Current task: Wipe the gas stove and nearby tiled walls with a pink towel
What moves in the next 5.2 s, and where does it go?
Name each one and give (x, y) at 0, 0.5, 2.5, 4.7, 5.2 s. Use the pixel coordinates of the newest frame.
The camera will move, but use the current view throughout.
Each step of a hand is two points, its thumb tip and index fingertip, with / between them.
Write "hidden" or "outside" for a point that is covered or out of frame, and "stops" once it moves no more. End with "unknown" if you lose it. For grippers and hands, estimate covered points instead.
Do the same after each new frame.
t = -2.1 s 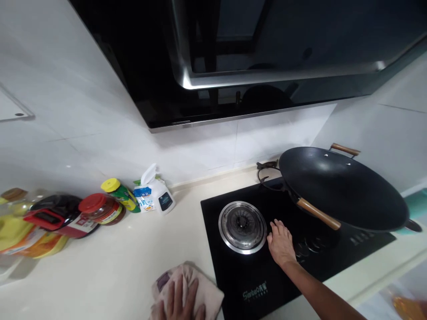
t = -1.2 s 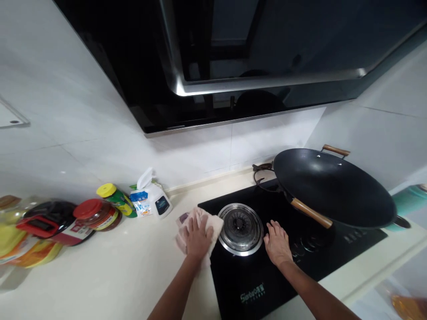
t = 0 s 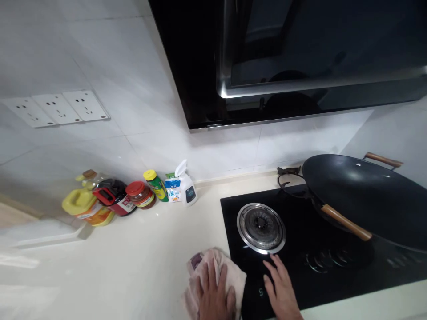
pink towel: (215, 283) (207, 286) (270, 203) (291, 221) (294, 246)
left hand: (225, 287)/(222, 264) (180, 293)/(180, 276) unknown
right hand: (266, 276)/(262, 261) (205, 314)/(204, 289) (265, 202)/(259, 196) (278, 221)/(279, 212) (281, 252)/(280, 241)

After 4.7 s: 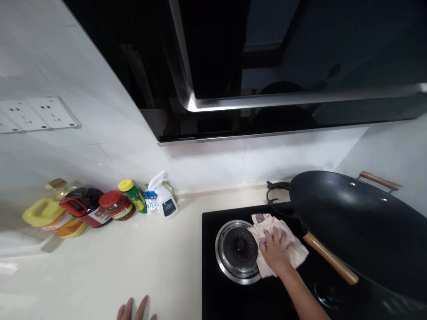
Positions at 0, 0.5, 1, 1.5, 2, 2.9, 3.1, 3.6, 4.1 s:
pink towel: (277, 244) (278, 277) (206, 287) outside (270, 311) outside outside (211, 290) (210, 236)
right hand: (263, 243)/(265, 232) (262, 283)/(263, 268) (196, 310)/(194, 285) outside outside/(251, 305) outside outside (203, 308)/(203, 290) (205, 246)/(203, 234)

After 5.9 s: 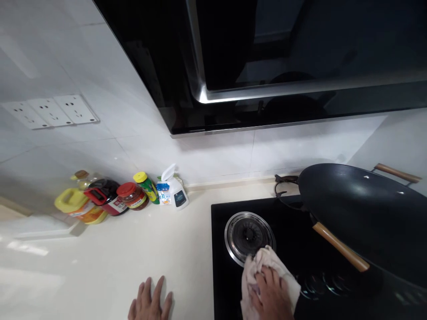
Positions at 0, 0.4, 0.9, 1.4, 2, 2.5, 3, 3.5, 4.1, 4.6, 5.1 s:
pink towel: (268, 283) (215, 258) (213, 222) (198, 293) (211, 291) (223, 291) (239, 289) (210, 298) (286, 303) (208, 314) (200, 315)
right hand: (253, 288)/(253, 277) (208, 267)/(207, 253) (201, 238)/(203, 228) outside/(189, 308) unknown

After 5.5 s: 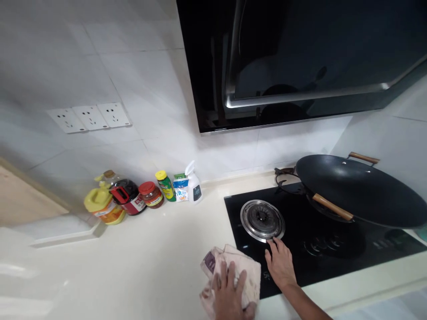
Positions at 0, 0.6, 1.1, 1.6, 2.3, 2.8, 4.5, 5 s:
pink towel: (230, 280) (214, 238) (213, 233) (203, 239) (190, 247) (164, 264) outside (219, 318)
left hand: (249, 303)/(244, 272) (230, 237)/(220, 223) (230, 230)/(223, 216) unknown

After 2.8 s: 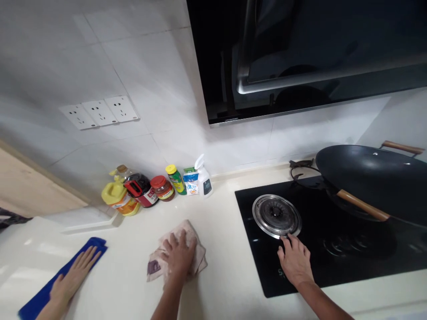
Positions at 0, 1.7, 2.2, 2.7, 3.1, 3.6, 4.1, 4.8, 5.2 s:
pink towel: (177, 255) (216, 312) (232, 310) (247, 308) (260, 306) (212, 306) (255, 300) (237, 223) (231, 197)
left hand: (192, 240)/(183, 233) outside/(231, 295) unknown

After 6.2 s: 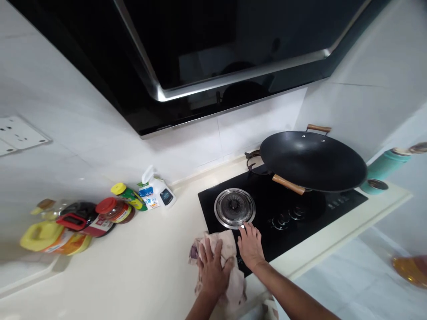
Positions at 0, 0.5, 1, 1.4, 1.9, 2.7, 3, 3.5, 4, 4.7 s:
pink towel: (218, 267) (217, 267) (250, 255) (257, 236) (230, 271) (323, 236) (260, 287) (244, 273) (229, 260) (216, 193)
left hand: (224, 257)/(217, 240) (180, 260)/(170, 254) (180, 259)/(171, 254) (181, 258)/(171, 254) (182, 256)/(171, 252) (183, 255)/(172, 251) (183, 256)/(173, 252) (182, 259)/(172, 254) (181, 262)/(171, 256) (180, 265)/(170, 258)
right hand: (242, 236)/(239, 227) (205, 284)/(199, 263) (244, 257)/(242, 247) (246, 232)/(246, 219) (227, 298)/(219, 276) (319, 244)/(320, 233) (265, 318)/(251, 312) unknown

